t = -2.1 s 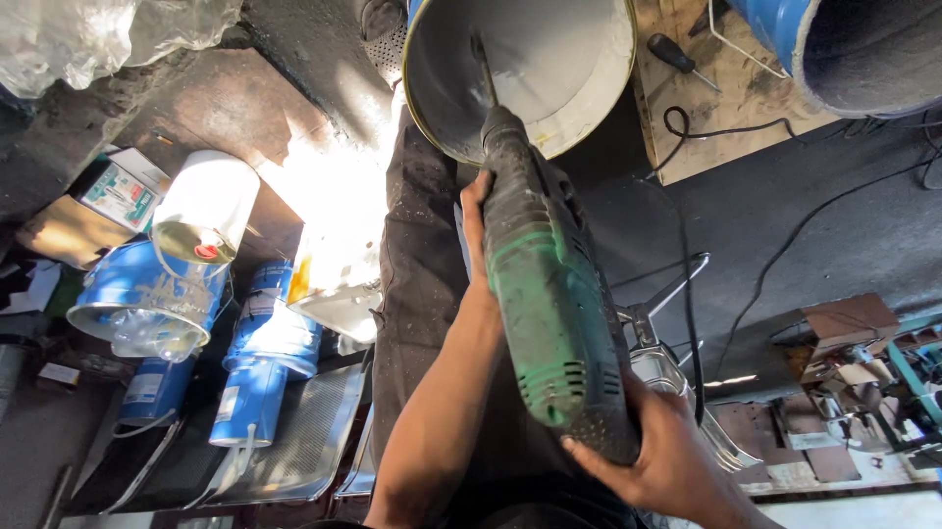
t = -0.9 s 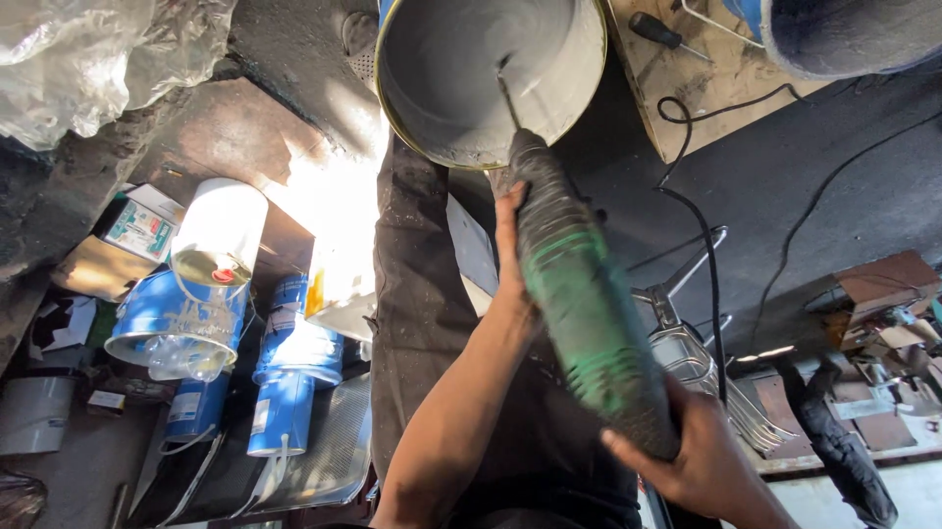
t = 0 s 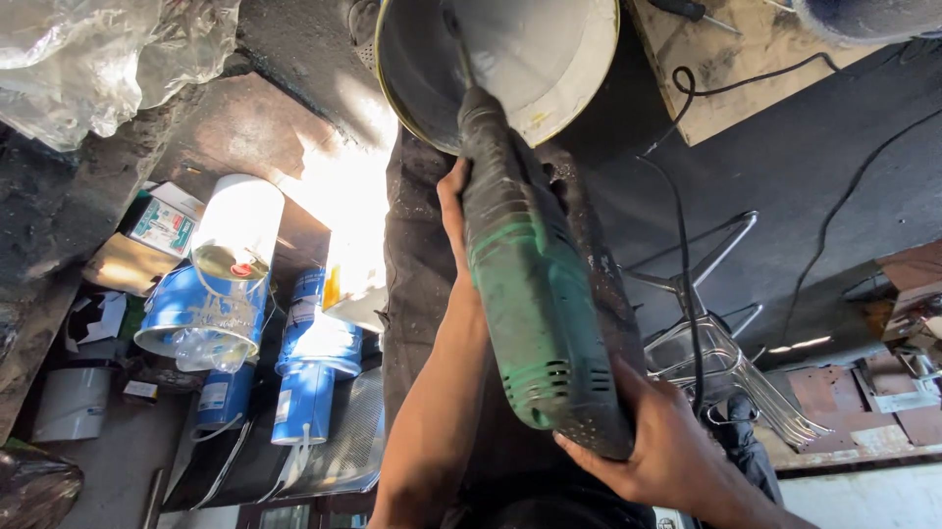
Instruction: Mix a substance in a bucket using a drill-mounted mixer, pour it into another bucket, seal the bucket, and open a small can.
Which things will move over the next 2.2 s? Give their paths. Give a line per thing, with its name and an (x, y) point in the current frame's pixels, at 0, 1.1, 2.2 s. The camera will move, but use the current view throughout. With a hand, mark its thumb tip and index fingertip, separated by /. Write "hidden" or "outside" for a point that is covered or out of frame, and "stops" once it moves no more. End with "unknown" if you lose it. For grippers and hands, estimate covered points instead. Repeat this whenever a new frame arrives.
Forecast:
green drill with mixer attachment: (515, 238) (556, 244) (590, 233)
left hand: (455, 160)/(522, 162) (505, 175)/(567, 189) (527, 158)/(591, 170)
right hand: (573, 440)/(578, 366) (608, 440)/(613, 372) (621, 435)/(634, 379)

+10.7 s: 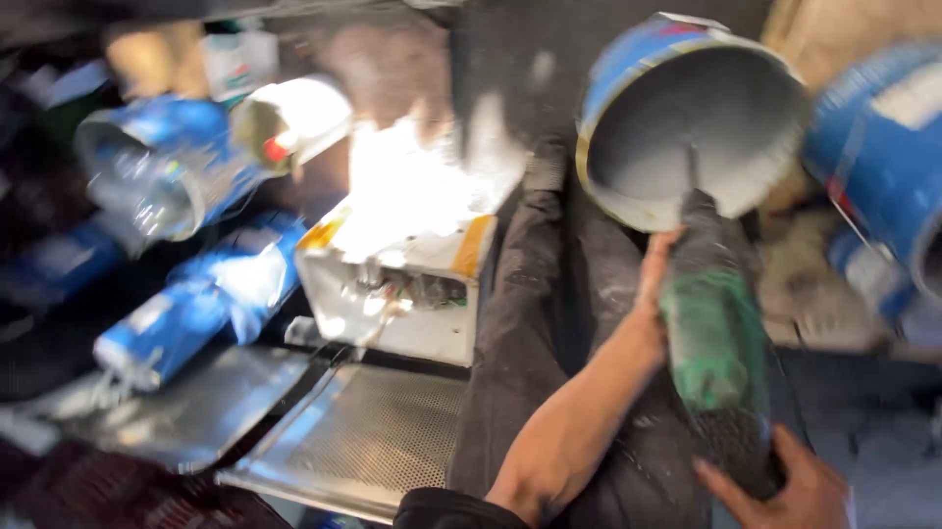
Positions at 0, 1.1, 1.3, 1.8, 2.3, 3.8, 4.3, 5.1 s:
green drill with mixer attachment: (706, 287) (649, 409) (660, 426) (700, 492) outside outside outside outside
left hand: (678, 226)/(729, 245) (686, 336)/(701, 373) (693, 357)/(708, 391) (723, 419)/(748, 460) (763, 495)/(771, 504) (782, 527)/(767, 520) outside/(768, 517) outside/(775, 523)
right hand: (701, 474)/(744, 453) outside outside outside outside outside outside outside

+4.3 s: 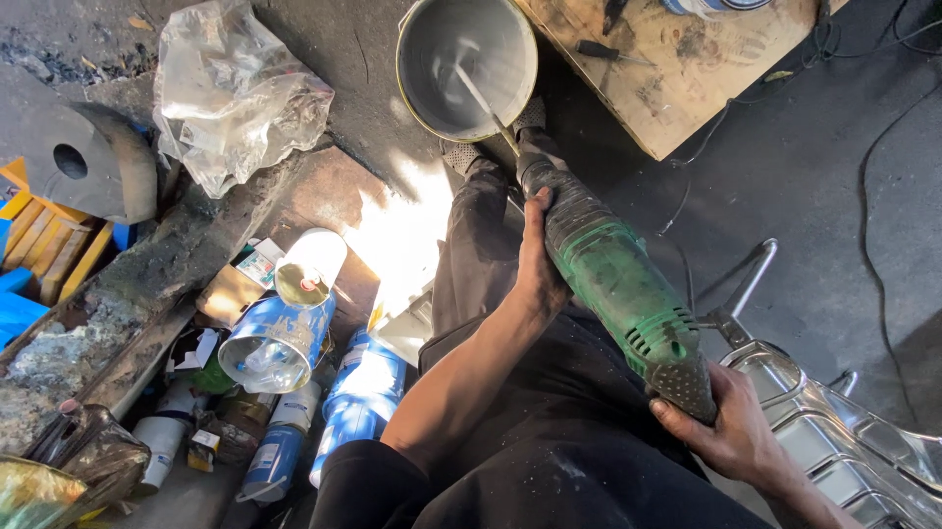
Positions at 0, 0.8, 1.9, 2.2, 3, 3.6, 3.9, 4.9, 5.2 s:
green drill with mixer attachment: (592, 238) (618, 235) (808, 158) (796, 167) (747, 186) (902, 152) outside outside outside
left hand: (541, 191)/(583, 198) (557, 189)/(598, 198) (701, 143)/(699, 155) (695, 151)/(674, 169) (697, 146)/(646, 175) (853, 105)/(746, 117) outside outside outside
right hand: (657, 408)/(664, 390) (667, 402)/(668, 380) (854, 307)/(827, 302) (862, 318)/(821, 323) (768, 329)/(799, 313) (798, 268)/(801, 268) (872, 156)/(874, 160) (789, 5)/(786, 10) (749, 25)/(738, 35)

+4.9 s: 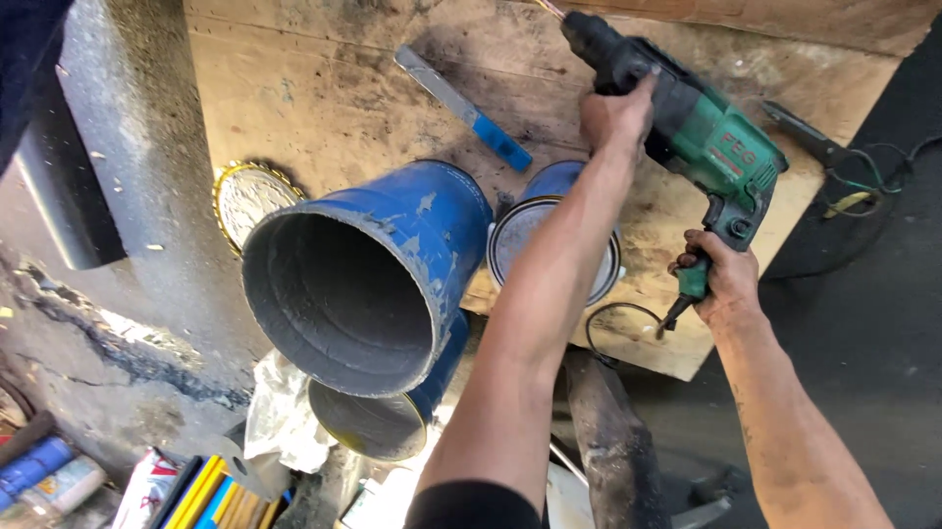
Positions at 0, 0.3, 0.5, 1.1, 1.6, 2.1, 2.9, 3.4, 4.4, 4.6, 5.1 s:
green drill with mixer attachment: (686, 123) (670, 133) (677, 154) (703, 237) hidden hidden hidden hidden hidden hidden hidden
blue bucket with yellow rim: (380, 408) (380, 408) (380, 408) (380, 408) (380, 408) (380, 408) (380, 408) (384, 393) (389, 388) (386, 385) (364, 357)
left hand: (658, 71)/(619, 92) (719, 171)/(696, 185) (690, 424)/(689, 429) (363, 501)/(388, 512) (333, 442)/(351, 428) (335, 426)/(354, 413) (308, 474)/(305, 454) (349, 495)/(344, 480) (352, 497)/(335, 489) (335, 496)/(319, 489) (231, 478)/(234, 471)
right hand: (694, 232)/(701, 231) (685, 233)/(682, 242) (723, 229)/(702, 239) (724, 361)/(696, 364) (504, 416)/(498, 406) (479, 382)/(489, 375) (492, 421)/(499, 417) (500, 421)/(501, 416) (496, 389)/(506, 383) (473, 374)/(478, 371) (458, 367)/(448, 350)

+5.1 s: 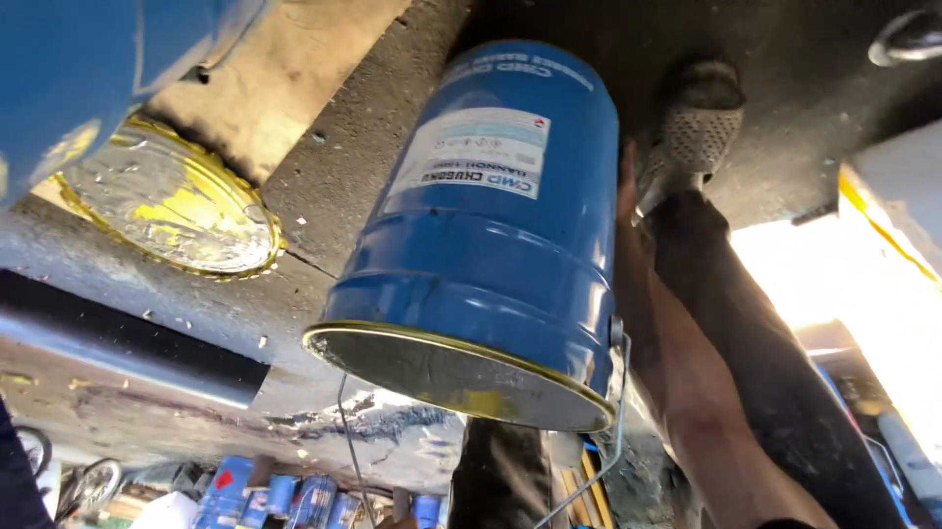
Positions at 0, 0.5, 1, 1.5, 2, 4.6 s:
blue bucket with yellow rim: (483, 257) (511, 277) outside outside outside (611, 448)
left hand: outside/(444, 527) outside unknown
right hand: (631, 143)/(590, 138) (658, 144)/(630, 140) outside outside outside outside

